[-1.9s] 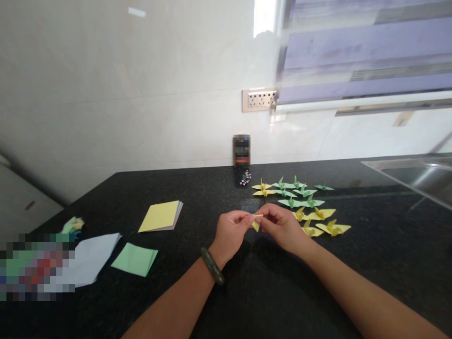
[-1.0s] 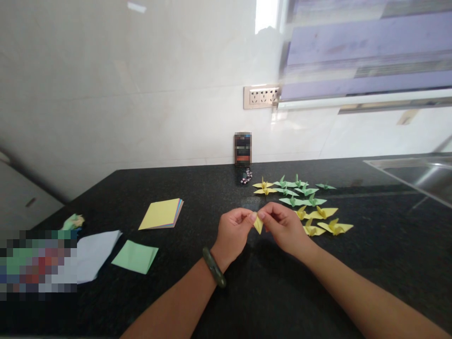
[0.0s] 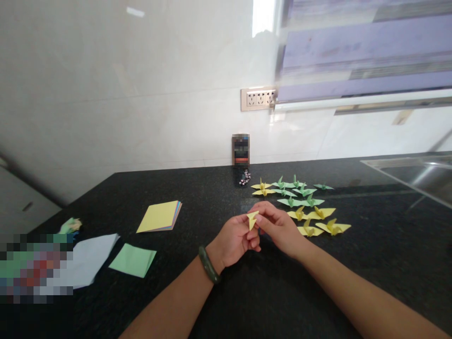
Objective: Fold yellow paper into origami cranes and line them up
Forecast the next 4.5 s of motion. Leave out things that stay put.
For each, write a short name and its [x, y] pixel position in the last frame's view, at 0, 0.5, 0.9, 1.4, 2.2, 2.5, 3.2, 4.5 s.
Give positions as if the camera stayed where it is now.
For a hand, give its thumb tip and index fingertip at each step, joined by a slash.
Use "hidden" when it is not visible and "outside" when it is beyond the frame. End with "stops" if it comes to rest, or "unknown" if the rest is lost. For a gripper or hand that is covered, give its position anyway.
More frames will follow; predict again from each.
left hand: [261, 222]/[258, 226] [247, 207]/[253, 217] [254, 215]/[252, 213] [254, 217]/[250, 214] [258, 219]/[254, 215] [255, 217]/[250, 216] [255, 216]/[254, 216] [254, 216]/[256, 220]
right hand: [256, 217]/[251, 218] [255, 212]/[260, 218] [255, 212]/[254, 217] [255, 216]/[256, 214] [255, 219]/[255, 217] [258, 218]/[252, 220] [254, 218]/[254, 215] [257, 217]/[259, 223]

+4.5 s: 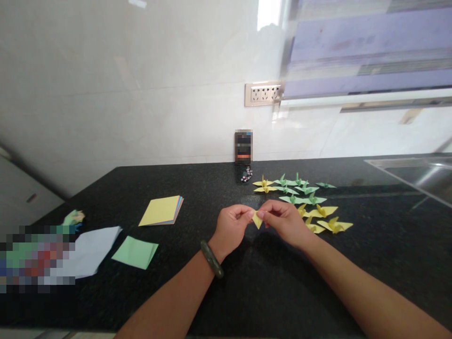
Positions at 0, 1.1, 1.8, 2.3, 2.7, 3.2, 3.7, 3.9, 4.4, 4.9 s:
partly folded yellow origami paper: [257, 219] [257, 219] [257, 209] [255, 210] [251, 209] [255, 210] [255, 205] stops
left hand: [256, 212]/[257, 217] [255, 211]/[255, 217] [262, 215]/[259, 218] [249, 205]/[249, 209] [250, 204]/[254, 212] [263, 219]/[262, 212] [256, 212]/[255, 203] [253, 210]/[254, 206] [250, 205]/[255, 206] [256, 208]/[260, 211]
right hand: [259, 213]/[261, 220] [259, 210]/[265, 221] [259, 210]/[261, 201] [259, 212]/[262, 216] [255, 214]/[258, 223] [261, 209]/[258, 211] [259, 209]/[263, 217] [259, 208]/[263, 218] [266, 201]/[265, 209] [267, 204]/[268, 208]

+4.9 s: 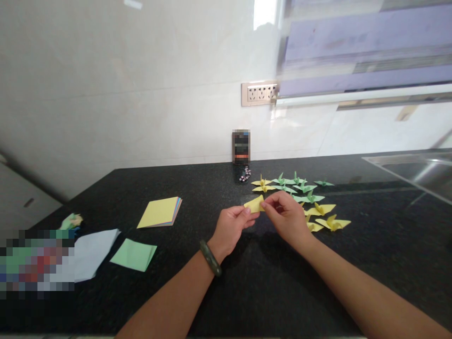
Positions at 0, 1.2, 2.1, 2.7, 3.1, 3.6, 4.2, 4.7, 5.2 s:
partly folded yellow origami paper: [254, 204] [252, 202] [253, 203] [250, 206] [252, 210] [258, 217] stops
left hand: [254, 208]/[258, 210] [249, 207]/[253, 203] [246, 203]/[253, 205] [242, 200]/[249, 204] [245, 202]/[252, 206] [250, 206]/[257, 210] stops
right hand: [264, 203]/[266, 207] [263, 208]/[262, 213] [258, 214]/[249, 211] [256, 221]/[244, 212] [260, 215]/[253, 213] [258, 211]/[257, 199] [254, 211]/[259, 214] [251, 220]/[256, 212] [254, 210]/[257, 213]

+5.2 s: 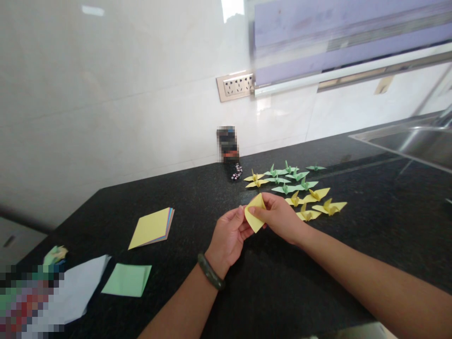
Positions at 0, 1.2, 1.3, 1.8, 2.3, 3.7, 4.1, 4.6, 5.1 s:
partly folded yellow origami paper: [255, 213] [255, 217] [255, 217] [254, 217] [245, 210] [242, 222] [239, 220] [239, 219] [240, 211]
left hand: [244, 206]/[250, 211] [252, 211]/[252, 217] [252, 211]/[252, 217] [250, 209]/[252, 214] [243, 206]/[245, 206] [243, 209]/[248, 214] [240, 204]/[243, 209] [237, 204]/[248, 207] [246, 208]/[248, 213]
right hand: [248, 209]/[252, 212] [252, 205]/[253, 212] [250, 207]/[254, 213] [250, 206]/[255, 210] [252, 215]/[257, 215] [247, 227]/[254, 227] [245, 225]/[254, 228] [242, 225]/[252, 228] [246, 216]/[253, 220]

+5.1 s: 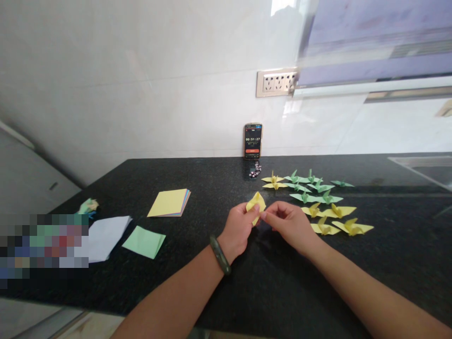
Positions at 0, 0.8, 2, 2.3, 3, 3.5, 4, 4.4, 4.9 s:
partly folded yellow origami paper: [256, 207] [263, 210] [261, 208] [262, 208] [264, 208] [265, 208] [265, 209] stops
left hand: [262, 205]/[262, 211] [269, 217]/[268, 211] [264, 216]/[266, 212] [265, 217]/[268, 213] [266, 216]/[268, 206] [267, 215]/[268, 207] stops
right hand: [260, 213]/[266, 219] [266, 208]/[267, 209] [266, 208]/[266, 211] [267, 207]/[268, 210] [267, 207]/[269, 209] [269, 206]/[270, 209] [268, 206]/[274, 212] stops

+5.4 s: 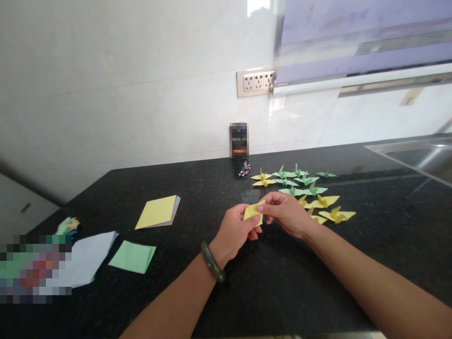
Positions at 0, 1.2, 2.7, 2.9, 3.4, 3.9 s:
right hand: [257, 208]/[261, 208] [258, 202]/[259, 205] [264, 192]/[263, 206] [254, 208]/[260, 211] [255, 205]/[259, 208] [261, 195]/[263, 210]

